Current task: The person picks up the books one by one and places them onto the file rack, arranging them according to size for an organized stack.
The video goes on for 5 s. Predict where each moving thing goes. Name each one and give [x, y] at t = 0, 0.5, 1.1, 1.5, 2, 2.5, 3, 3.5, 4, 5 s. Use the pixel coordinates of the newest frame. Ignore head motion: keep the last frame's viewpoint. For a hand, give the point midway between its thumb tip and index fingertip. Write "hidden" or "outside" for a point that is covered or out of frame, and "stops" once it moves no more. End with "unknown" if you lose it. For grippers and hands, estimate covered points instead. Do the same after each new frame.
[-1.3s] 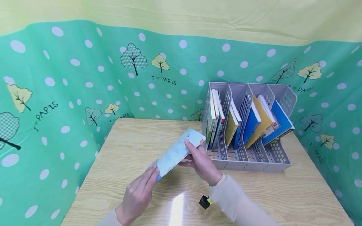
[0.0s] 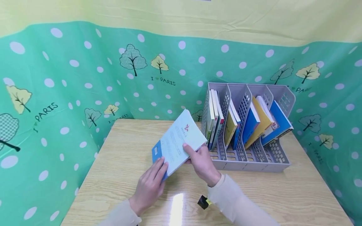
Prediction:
light blue paperback book: [179, 144] [182, 142] [193, 140] [205, 138] [220, 137] [230, 140] [239, 144] [245, 144] [248, 143] [241, 131]
left hand: [162, 171] [171, 172] [173, 167] [176, 162] [184, 158] [192, 154] [199, 153] [202, 154] [205, 155] [205, 155]
right hand: [181, 141] [186, 141] [197, 141] [209, 141] [223, 140] [235, 140] [244, 143] [250, 142] [253, 141] [243, 133]

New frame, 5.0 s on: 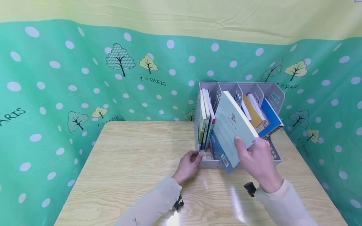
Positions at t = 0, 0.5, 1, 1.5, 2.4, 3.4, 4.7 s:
light blue paperback book: [232, 131] [231, 123] [228, 117] [223, 110] [217, 107] [215, 108] [213, 111]
right hand: [235, 133] [233, 124] [230, 117] [224, 111] [217, 109] [213, 110] [210, 116]

